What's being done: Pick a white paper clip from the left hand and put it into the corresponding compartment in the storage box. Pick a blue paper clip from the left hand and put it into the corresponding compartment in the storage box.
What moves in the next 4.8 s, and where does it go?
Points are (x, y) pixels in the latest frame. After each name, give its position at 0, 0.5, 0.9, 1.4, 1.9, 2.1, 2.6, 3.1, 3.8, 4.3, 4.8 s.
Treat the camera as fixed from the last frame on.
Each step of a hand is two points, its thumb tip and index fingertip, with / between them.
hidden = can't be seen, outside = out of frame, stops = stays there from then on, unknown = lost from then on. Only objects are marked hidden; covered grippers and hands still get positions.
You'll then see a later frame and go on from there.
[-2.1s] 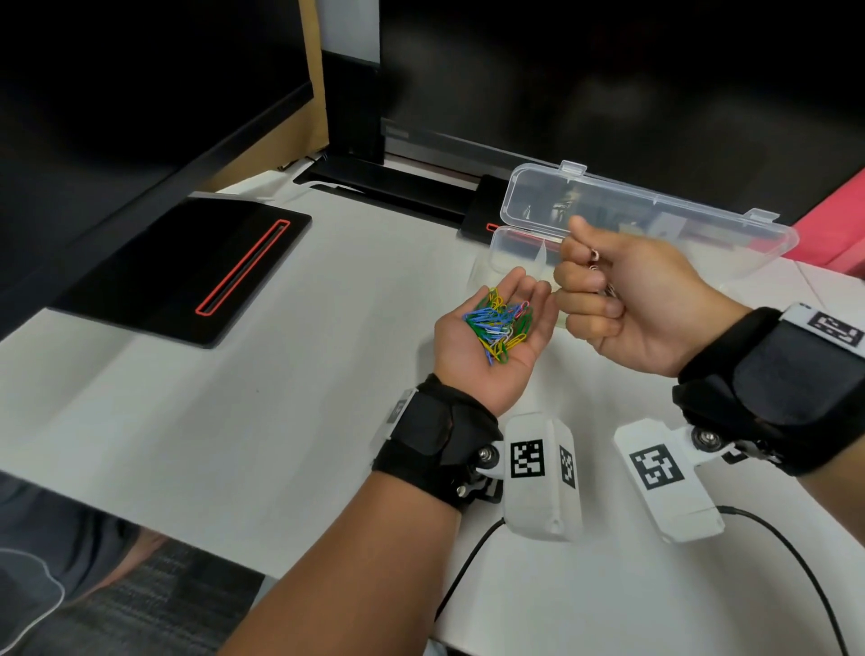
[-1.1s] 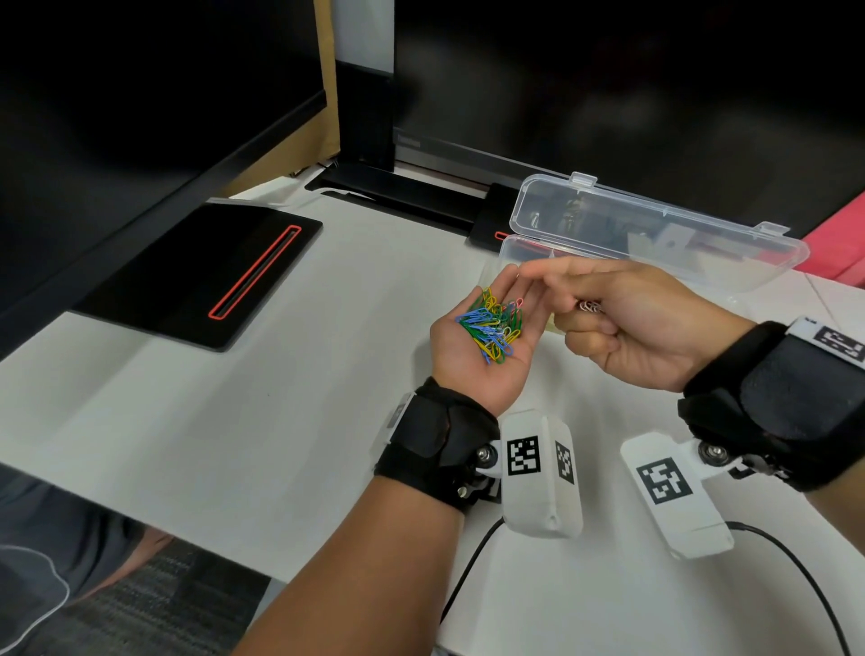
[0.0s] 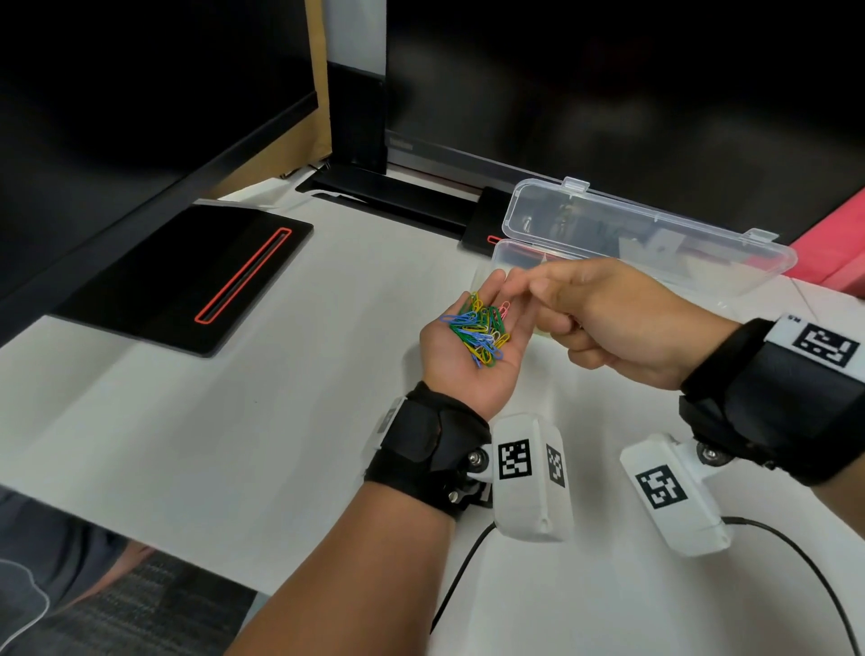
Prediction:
bunch of multicolored paper clips: (478, 331) (475, 332) (481, 333) (488, 339) (494, 340) (494, 340) (494, 346) (458, 322) (413, 310) (419, 310) (460, 320)
white paper clip: hidden hidden (504, 341) (511, 320) (523, 301) (531, 301) (733, 293) hidden hidden hidden hidden
left hand: (475, 299)/(505, 278) (472, 304)/(506, 280) (478, 301)/(510, 279) (487, 307)/(520, 285) (498, 305)/(530, 285) (497, 304)/(531, 286) (500, 320)/(536, 303) (461, 293)/(495, 275) (413, 278)/(445, 259) (422, 276)/(456, 259) (465, 285)/(511, 257)
right hand: (533, 275)/(504, 307) (501, 337)/(480, 334) (512, 336)/(512, 340) (522, 316)/(523, 323) (531, 297)/(528, 299) (546, 294)/(546, 301) (729, 299)/(743, 312) (711, 217)/(728, 277) (522, 193)/(536, 224) (490, 191)/(497, 237) (463, 297)/(455, 295)

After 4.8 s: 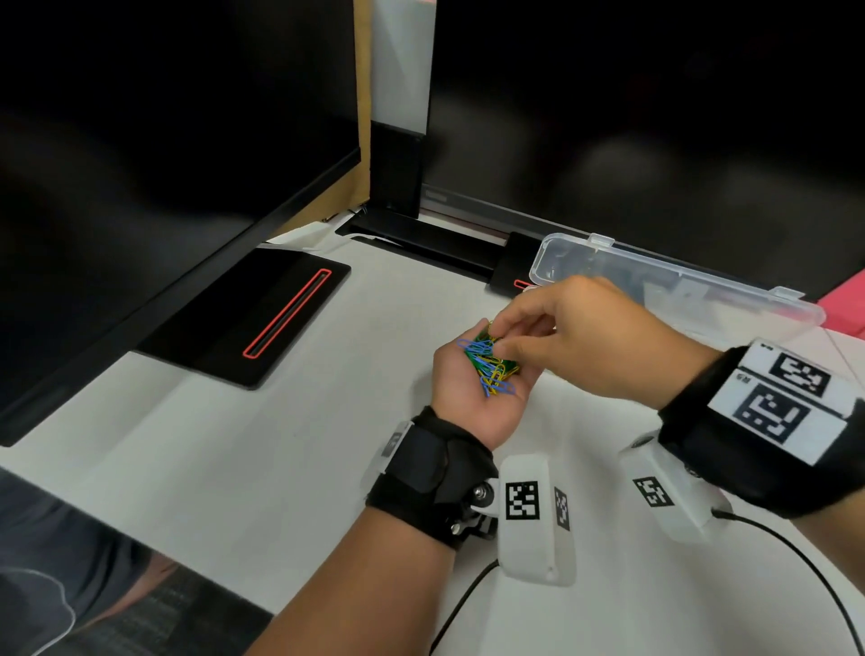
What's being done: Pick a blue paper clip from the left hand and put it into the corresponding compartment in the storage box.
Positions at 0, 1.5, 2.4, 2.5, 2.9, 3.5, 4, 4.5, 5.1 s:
blue paper clip: hidden hidden (573, 303) (579, 308) (568, 364) hidden hidden (503, 349) (525, 344)
left hand: (494, 332)/(540, 310) (495, 338)/(532, 330) (490, 334)/(524, 325) (488, 333)/(519, 323) (481, 334)/(513, 321) stops
right hand: (494, 346)/(487, 344) (557, 325)/(539, 325) (563, 303)/(577, 314) (554, 295)/(586, 321) (538, 332)/(507, 340) (493, 392)/(477, 382) (496, 384)/(484, 380) (518, 344)/(517, 362) (525, 289)/(552, 335)

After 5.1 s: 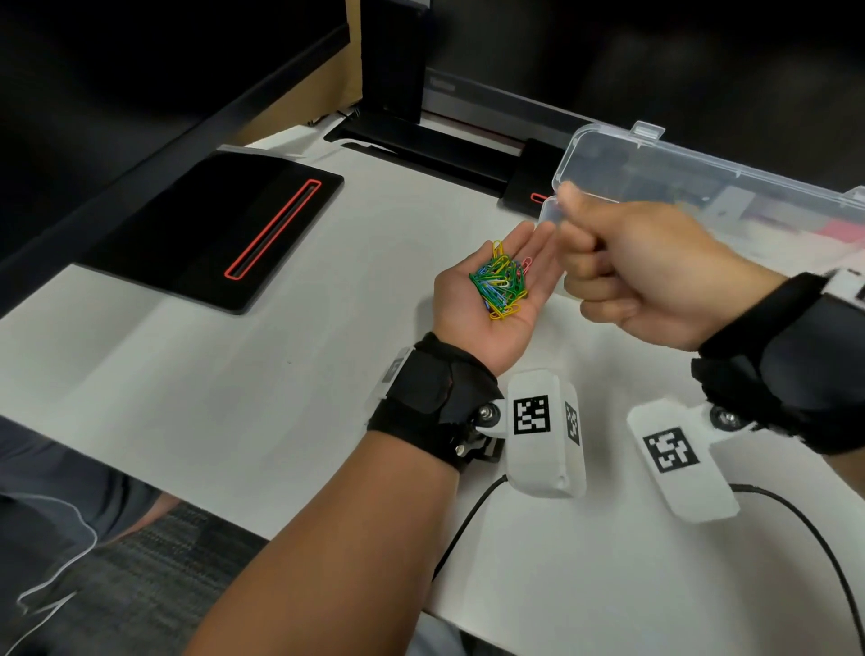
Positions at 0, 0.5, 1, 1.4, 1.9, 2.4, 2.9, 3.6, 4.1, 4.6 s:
blue paper clip: (553, 256) (579, 249) hidden hidden hidden hidden hidden hidden (607, 208) hidden
right hand: (558, 186)/(590, 241) (505, 258)/(504, 270) (519, 242)/(520, 281) (502, 295)/(498, 302) (513, 261)/(509, 253) (502, 291)/(514, 298) (499, 285)/(499, 287) (498, 297)/(497, 305) (582, 202)/(618, 223) (543, 222)/(519, 238)

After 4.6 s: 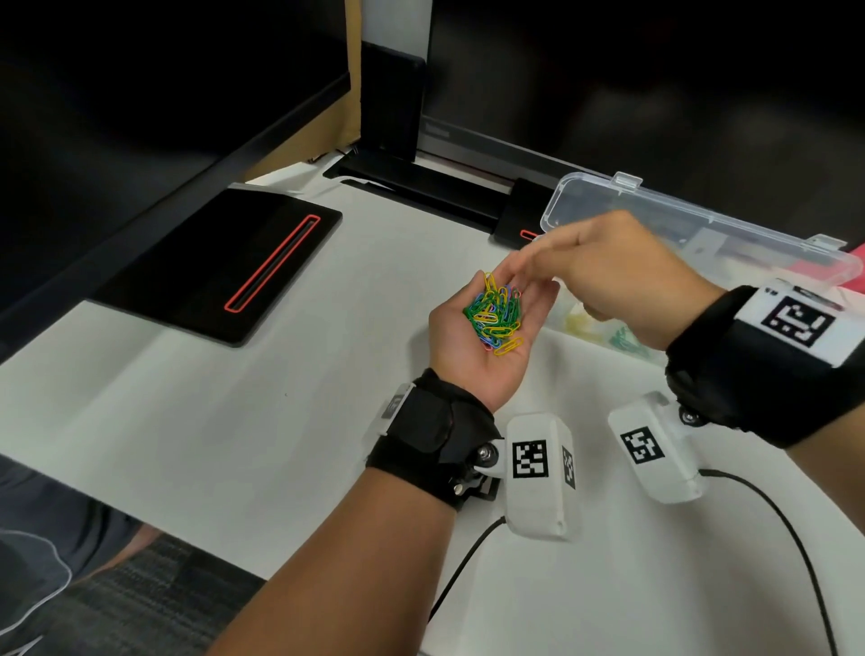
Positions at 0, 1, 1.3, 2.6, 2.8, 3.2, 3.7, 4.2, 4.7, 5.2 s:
bunch of multicolored paper clips: (495, 315) (496, 319) (492, 321) (499, 325) (497, 324) (500, 321) (502, 324) (502, 325) (504, 332) (506, 338)
blue paper clip: hidden hidden hidden (520, 298) (516, 293) (624, 232) (606, 226) (581, 251) (578, 253) (574, 254)
left hand: (487, 280)/(526, 265) (486, 283)/(525, 264) (490, 284)/(532, 274) (493, 288)/(530, 273) (493, 285)/(526, 276) (494, 283)/(532, 273) (494, 285)/(540, 277) (488, 285)/(538, 278) (493, 291)/(532, 271) (504, 300)/(534, 277)
right hand: (532, 263)/(510, 278) (515, 288)/(523, 289) (501, 307)/(491, 301) (520, 304)/(557, 336) (517, 293)/(529, 326) (620, 230)/(662, 239) (589, 213)/(618, 223) (556, 235)/(540, 234) (487, 298)/(493, 307) (484, 306)/(486, 313)

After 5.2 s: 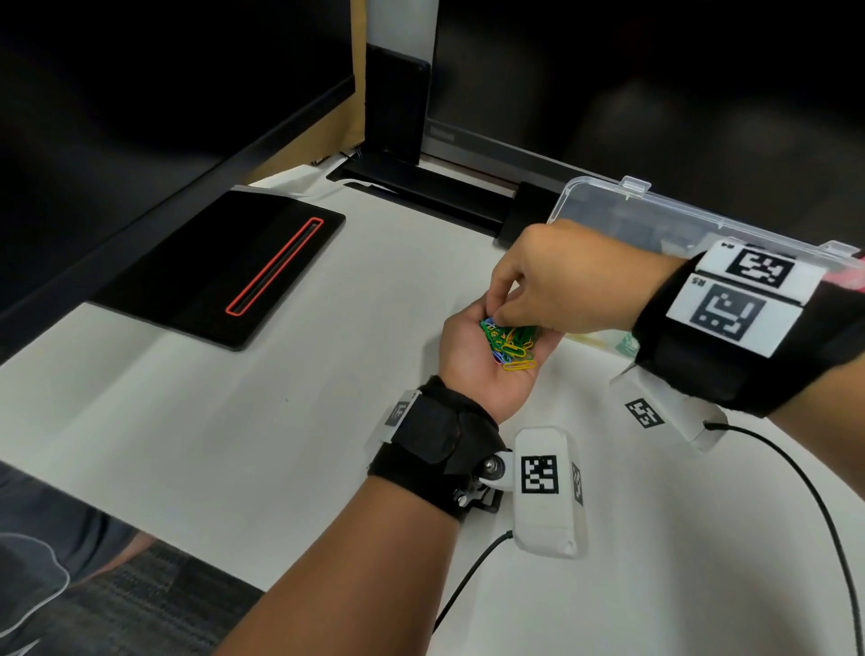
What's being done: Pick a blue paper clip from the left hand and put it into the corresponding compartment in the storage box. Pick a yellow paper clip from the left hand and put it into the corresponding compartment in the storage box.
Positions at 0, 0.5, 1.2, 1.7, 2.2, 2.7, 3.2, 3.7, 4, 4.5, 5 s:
bunch of multicolored paper clips: (511, 344) (499, 341) (554, 342) (558, 348) (550, 344) (560, 356) (552, 378) (563, 376) (558, 373) stops
blue paper clip: (581, 260) (578, 262) (724, 387) (701, 357) (701, 357) hidden hidden hidden hidden hidden hidden
yellow paper clip: hidden hidden hidden hidden hidden hidden (568, 405) (754, 393) hidden hidden hidden
left hand: (508, 305)/(540, 282) (496, 303)/(543, 292) (545, 310)/(593, 292) (552, 310)/(598, 298) (545, 307)/(590, 295) (554, 313)/(603, 298) (543, 338)/(591, 320) (554, 335)/(616, 330) (546, 333)/(602, 325) stops
right hand: (489, 312)/(491, 319) (586, 267)/(589, 274) (719, 344)/(734, 379) (774, 217)/(801, 260) (743, 222)/(747, 269) (626, 367)/(619, 361) (589, 415)/(576, 390) (759, 367)/(765, 370) (610, 371)/(599, 372) (587, 358)/(582, 369) (676, 284)/(659, 293)

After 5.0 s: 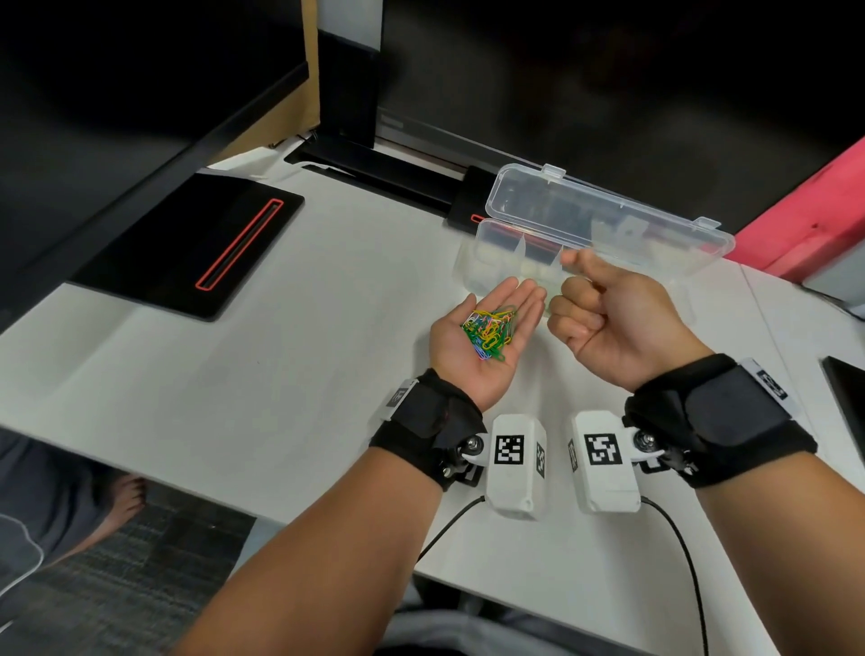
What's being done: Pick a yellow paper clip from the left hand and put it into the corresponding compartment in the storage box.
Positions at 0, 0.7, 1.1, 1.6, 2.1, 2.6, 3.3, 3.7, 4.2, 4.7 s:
yellow paper clip: hidden hidden (526, 271) (540, 264) (554, 258) (567, 251) hidden hidden hidden hidden
right hand: (579, 255)/(564, 261) (497, 343)/(481, 330) (525, 277)/(528, 291) (536, 277)/(529, 290) (492, 306)/(490, 307) (557, 245)/(578, 261) (484, 287)/(506, 302) (496, 300)/(494, 303) (500, 306)/(496, 308) (504, 299)/(498, 300)

